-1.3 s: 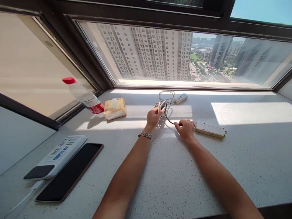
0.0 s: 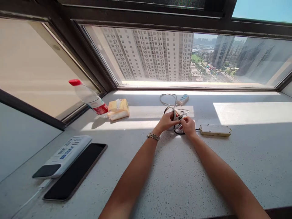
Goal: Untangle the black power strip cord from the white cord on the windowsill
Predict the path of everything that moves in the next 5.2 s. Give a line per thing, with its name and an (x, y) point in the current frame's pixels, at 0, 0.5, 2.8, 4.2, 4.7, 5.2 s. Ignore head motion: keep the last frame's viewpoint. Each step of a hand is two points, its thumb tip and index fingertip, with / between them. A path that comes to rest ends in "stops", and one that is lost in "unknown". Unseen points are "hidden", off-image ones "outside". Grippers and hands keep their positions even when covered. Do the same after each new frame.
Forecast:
beige power strip with black cord: (214, 130) (213, 129) (257, 130) (260, 129) (259, 129) (262, 130)
small power strip with white cord: (176, 107) (172, 109) (167, 108) (169, 108) stops
left hand: (181, 122)/(178, 119) (173, 110)/(171, 116) (151, 105)/(153, 107) (161, 115)/(160, 117) (156, 107)/(156, 110) (159, 107)/(155, 100)
right hand: (182, 121)/(182, 122) (179, 120)/(177, 121) (218, 120)/(218, 121) (194, 116)/(194, 123) (197, 114)/(196, 120) (199, 114)/(198, 120)

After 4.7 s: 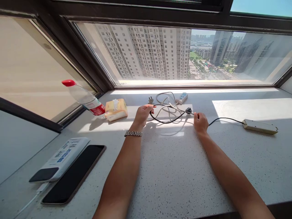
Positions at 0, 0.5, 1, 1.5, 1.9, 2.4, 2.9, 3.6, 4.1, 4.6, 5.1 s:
left hand: (154, 107)/(154, 110) (157, 106)/(153, 100) (176, 114)/(176, 116) (150, 106)/(148, 108) (171, 124)/(165, 127) (153, 105)/(154, 111) (153, 112)/(154, 111) (174, 121)/(173, 121) (170, 108)/(172, 107) (181, 120)/(173, 111) (178, 120)/(175, 108)
right hand: (196, 113)/(195, 119) (198, 113)/(198, 118) (196, 113)/(197, 119) (208, 109)/(205, 115) (232, 108)/(225, 111) (222, 106)/(223, 104) (207, 109)/(207, 109) (226, 110)/(220, 119) (220, 108)/(217, 110) (215, 105)/(216, 107) (209, 120)/(212, 125)

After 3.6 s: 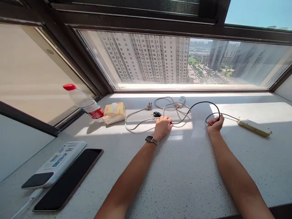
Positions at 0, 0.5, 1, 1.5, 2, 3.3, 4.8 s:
small power strip with white cord: (166, 110) (166, 110) (166, 110) (166, 109) (167, 109) (157, 107) (154, 110)
left hand: (172, 125)/(172, 124) (168, 112)/(170, 111) (179, 124)/(172, 115) (176, 124)/(174, 111) (186, 119)/(186, 117) (168, 112)/(167, 108) (154, 130)/(148, 132)
right hand: (223, 114)/(217, 122) (217, 112)/(214, 114) (212, 109)/(212, 111) (206, 124)/(209, 128) (194, 105)/(193, 97) (222, 97)/(216, 98) (208, 128)/(207, 129)

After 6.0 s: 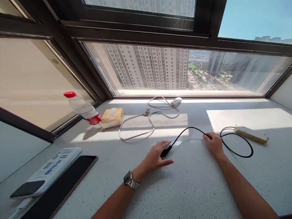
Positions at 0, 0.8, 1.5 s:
left hand: (173, 158)/(172, 143) (174, 164)/(169, 154) (177, 166)/(176, 155)

